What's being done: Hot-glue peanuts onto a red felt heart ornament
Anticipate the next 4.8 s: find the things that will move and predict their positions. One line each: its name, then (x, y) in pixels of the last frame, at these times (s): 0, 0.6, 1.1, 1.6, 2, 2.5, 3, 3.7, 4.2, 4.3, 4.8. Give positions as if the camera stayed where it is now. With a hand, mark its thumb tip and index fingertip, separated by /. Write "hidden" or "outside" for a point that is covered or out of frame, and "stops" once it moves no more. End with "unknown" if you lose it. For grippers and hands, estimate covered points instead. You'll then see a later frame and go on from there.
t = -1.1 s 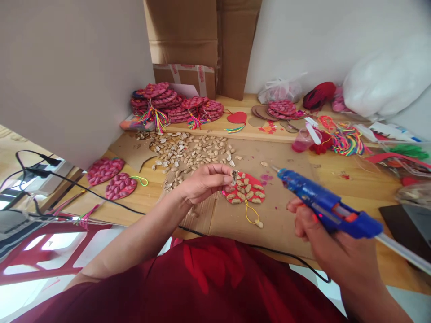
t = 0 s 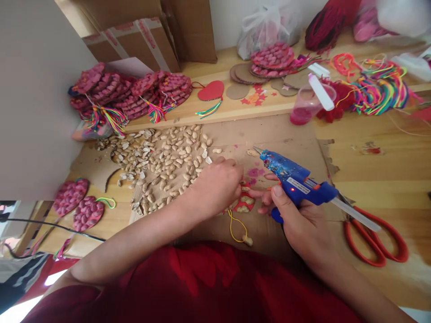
blue hot glue gun: (295, 179) (290, 179) (287, 179) (294, 176) (293, 175) (293, 175) (289, 176) (284, 172) (295, 171) stops
red felt heart ornament with peanuts and tassel: (240, 198) (240, 198) (240, 198) (240, 198) (240, 198) (240, 198) (240, 198) (243, 194) (226, 193) (217, 193) (215, 190)
left hand: (236, 181)/(234, 182) (238, 180)/(234, 182) (234, 179)/(236, 179) (231, 194)/(243, 180) (227, 198)/(245, 182) (230, 199)/(246, 183) (232, 198)/(244, 183) (239, 198)/(242, 185) (217, 177)/(223, 169) (215, 170)/(214, 169) (215, 159)/(212, 157)
right hand: (270, 186)/(268, 193) (265, 186)/(264, 195) (265, 185)/(264, 197) (270, 183)/(268, 181) (270, 179)/(269, 186) (270, 180)/(268, 183) (266, 181)/(264, 179) (263, 180)/(261, 179) (272, 179)/(270, 173) (275, 179)/(270, 172) (271, 178)/(271, 174)

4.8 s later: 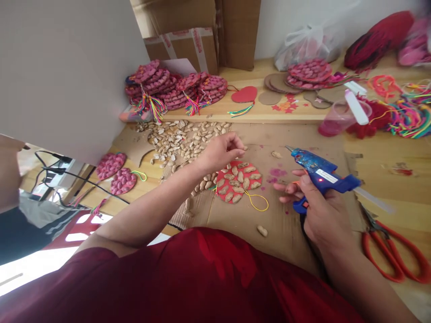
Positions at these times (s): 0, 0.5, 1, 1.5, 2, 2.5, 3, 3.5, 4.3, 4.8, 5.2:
blue hot glue gun: (321, 172) (321, 172) (332, 172) (359, 173) (329, 167) (318, 169) (320, 170) (319, 169) (292, 185) (284, 198) (290, 197)
red felt heart ornament with peanuts and tassel: (238, 181) (238, 181) (240, 184) (276, 186) (269, 190) (269, 191) (269, 189) (269, 188) (263, 191) stops
left hand: (243, 153)/(240, 151) (242, 158)/(248, 151) (250, 166)/(254, 159) (257, 169)/(256, 164) (252, 191)/(254, 175) (249, 199)/(245, 188) (245, 188)/(247, 190) (248, 182)/(241, 183) (219, 211)/(231, 204) (231, 234)/(247, 220) (227, 231)/(241, 215)
right hand: (297, 174)/(295, 174) (297, 174)/(295, 174) (312, 174)/(302, 173) (336, 176)/(320, 170) (308, 168)/(298, 167) (298, 170)/(291, 171) (301, 169)/(293, 170) (301, 170)/(292, 171) (254, 196)/(261, 189) (246, 208)/(254, 203) (250, 209)/(256, 201)

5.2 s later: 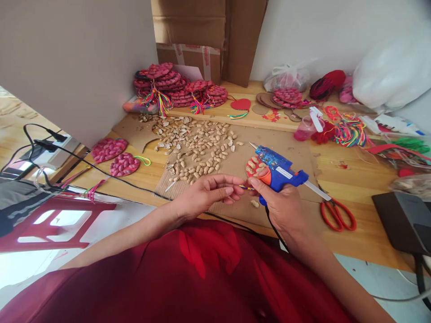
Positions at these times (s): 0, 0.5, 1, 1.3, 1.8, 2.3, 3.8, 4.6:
blue hot glue gun: (279, 169) (328, 170) (340, 170) (328, 164) (335, 171) (328, 170) (301, 152) (321, 151)
left hand: (236, 191)/(244, 183) (244, 191)/(247, 171) (262, 190)/(259, 157) (264, 195)/(260, 158) (260, 149)/(259, 138) (263, 152)/(262, 138) (264, 150)/(263, 137) (261, 145)/(264, 137)
right hand: (251, 178)/(254, 176) (292, 170)/(297, 172) (312, 163)/(313, 166) (304, 155)/(305, 161) (311, 162)/(311, 168) (303, 167)/(304, 169) (285, 148)/(281, 150) (304, 146)/(299, 152)

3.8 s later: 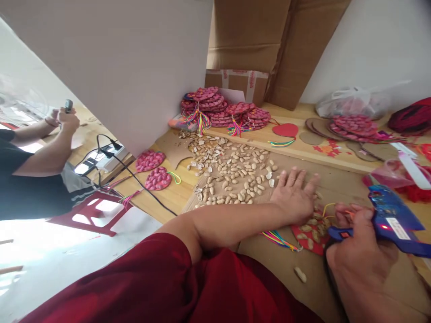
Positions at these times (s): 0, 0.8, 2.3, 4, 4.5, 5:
blue hot glue gun: (394, 221) outside hidden (399, 228) outside outside
right hand: (358, 205)/(350, 205) (403, 215)/(384, 215) unknown

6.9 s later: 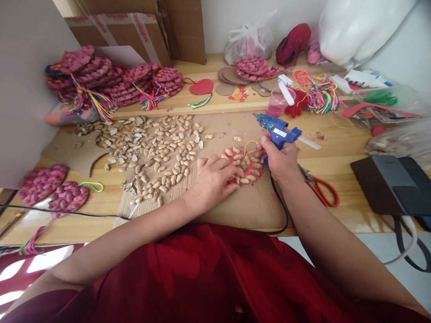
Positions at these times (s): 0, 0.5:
left hand: (240, 186)/(238, 177) (249, 184)/(242, 182)

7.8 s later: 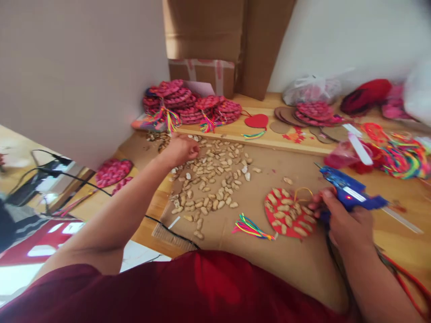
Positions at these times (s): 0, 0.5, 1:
blue hot glue gun: (349, 191) (358, 199) hidden
left hand: (199, 156)/(200, 157) (196, 149)/(199, 148) (195, 153)/(201, 153)

